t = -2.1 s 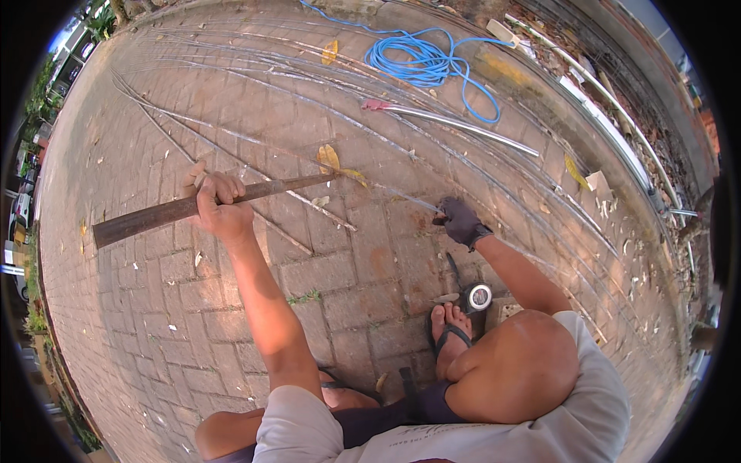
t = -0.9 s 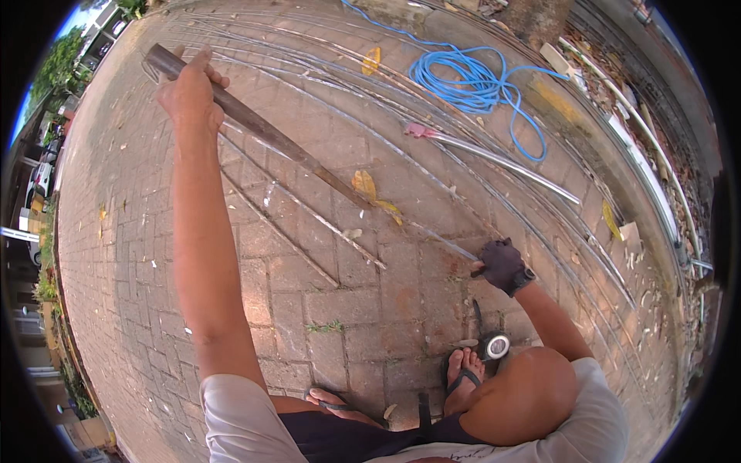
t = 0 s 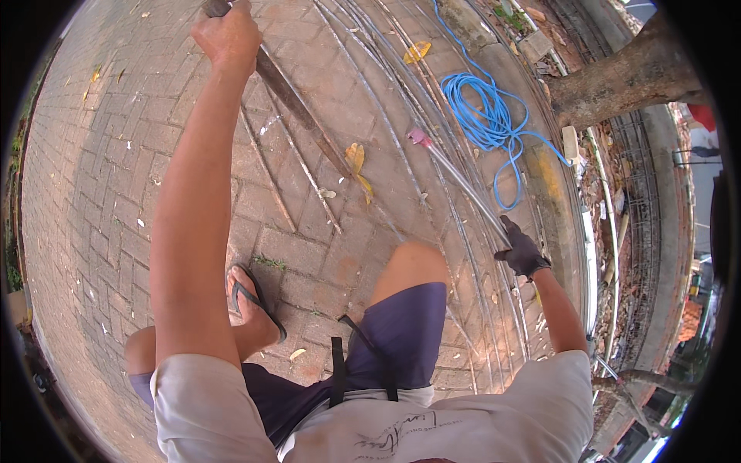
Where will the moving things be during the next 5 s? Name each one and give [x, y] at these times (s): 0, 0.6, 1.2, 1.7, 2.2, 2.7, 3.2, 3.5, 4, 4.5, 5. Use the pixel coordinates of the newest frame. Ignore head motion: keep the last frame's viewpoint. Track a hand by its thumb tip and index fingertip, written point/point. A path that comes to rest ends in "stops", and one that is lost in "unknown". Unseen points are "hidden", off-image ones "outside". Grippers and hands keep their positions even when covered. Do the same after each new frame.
rusty brown pipe bending tool: [284, 90] [292, 100] [297, 104] [300, 101] [305, 95] [264, 106] [243, 122] [248, 118] [264, 111] [250, 124] [186, 167]
silver pipe tool with red tip: [467, 185] [458, 120] [385, 118] [379, 128] [417, 201] [403, 205] [393, 217] [391, 226] [358, 262] [359, 258] [410, 159]
left hand: [242, 4]/outside [235, 15]/[237, 13] [235, 10]/[236, 8] [236, 10]/[237, 7] outside [219, 17]/[217, 19] [176, 40]/[178, 38] [183, 45]/[180, 46] [193, 50]/[191, 52] [173, 67]/[170, 65] [163, 149]/[170, 136]
right hand: [496, 252]/[501, 230] [478, 94]/[486, 95] [365, 36]/[367, 48] [369, 83]/[369, 80] [444, 275]/[427, 216] [357, 329]/[360, 283] [347, 387]/[344, 338] [344, 391]/[339, 349] [331, 390]/[337, 346] [299, 387]/[313, 348] [440, 101]/[442, 121]

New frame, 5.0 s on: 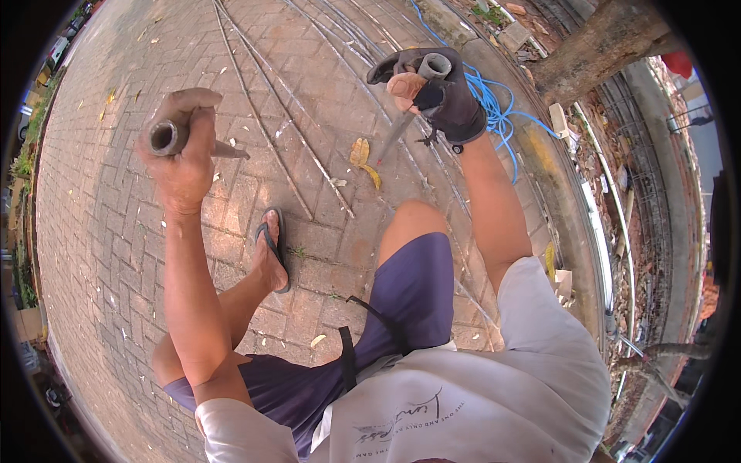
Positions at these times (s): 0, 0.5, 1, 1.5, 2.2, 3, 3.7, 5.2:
rusty brown pipe bending tool: [218, 148] [298, 246] [303, 249] [303, 249] [299, 248] [332, 121] [296, 140] [317, 135]
silver pipe tool with red tip: [399, 125] [445, 153] [429, 176] stops
long thin steel rod: [318, 125] [318, 125] [329, 135] [299, 138] [319, 147] [358, 127] [353, 126] [345, 135]
left hand: [214, 109]/[222, 99] [367, 280]/[373, 272] [399, 199]/[395, 201] [327, 158]/[324, 163] [340, 269]/[348, 253] [331, 76]/[315, 65] [277, 102]/[278, 98] [305, 96]/[310, 84]
right hand: [405, 66]/[413, 84] [517, 193]/[505, 193] [453, 294]/[455, 285] [411, 313]/[414, 310] [421, 282]/[420, 283] [456, 298]/[460, 297] [460, 277]/[462, 278] [439, 299]/[441, 293]

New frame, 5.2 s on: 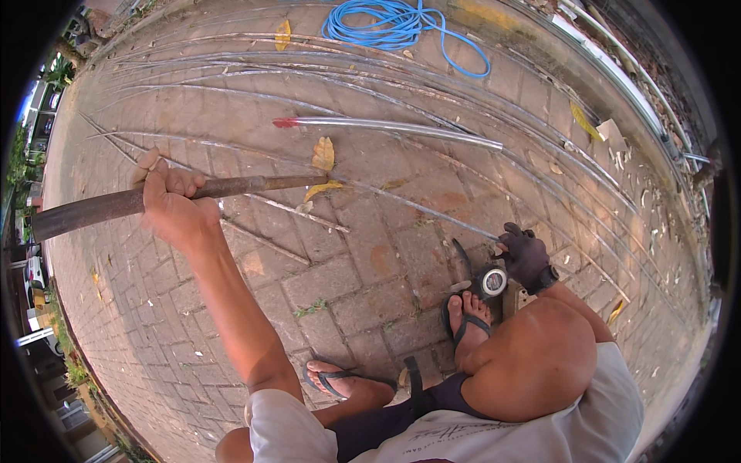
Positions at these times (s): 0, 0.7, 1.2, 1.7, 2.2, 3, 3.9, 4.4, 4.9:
rusty brown pipe bending tool: [222, 188] [219, 192] [212, 175] [227, 185] [211, 156] [213, 156] [204, 206] [175, 202] [167, 195]
silver pipe tool with red tip: [394, 125] [394, 125] [394, 125] [394, 125] [394, 125] [369, 123] [345, 147] [195, 123] [199, 133]
left hand: [161, 168]/[156, 152] [156, 160]/[152, 151] [154, 148]/[150, 140] [172, 153]/[167, 144] [158, 129]/[155, 124] [80, 127]/[79, 122] [118, 204]/[113, 197] [110, 210]/[114, 204] [107, 223]/[112, 216]
right hand: [503, 251]/[501, 242] [498, 258]/[500, 247] [500, 254]/[501, 243] [502, 259]/[503, 249] [501, 252]/[500, 241] [447, 156]/[445, 125] [424, 218]/[488, 210] [257, 184]/[330, 168] [291, 269]/[406, 195]

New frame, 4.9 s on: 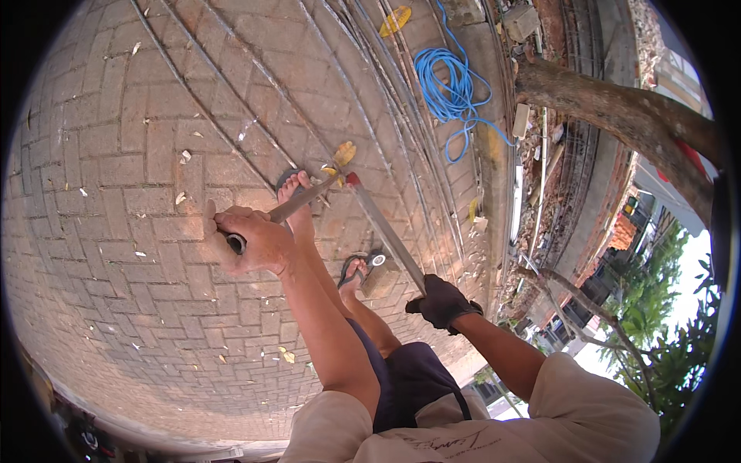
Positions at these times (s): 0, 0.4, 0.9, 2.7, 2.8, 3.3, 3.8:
rusty brown pipe bending tool: [295, 201] [287, 197] [294, 191] [304, 188] [309, 185] [307, 187] [297, 191]
silver pipe tool with red tip: [388, 235] [379, 239] [385, 241] [406, 240] [407, 236] [402, 230] [395, 230]
left hand: [220, 214]/[215, 198] [215, 215]/[213, 203] [220, 189]/[221, 179] [214, 174]/[219, 157] [227, 170]/[227, 155] [238, 179]/[240, 169] [244, 177]/[243, 166]
right hand: [409, 305]/[426, 294] [394, 316]/[413, 302] [396, 319]/[413, 306] [423, 297]/[438, 283] [425, 297]/[440, 283] [425, 297]/[440, 282] [428, 297]/[447, 282]

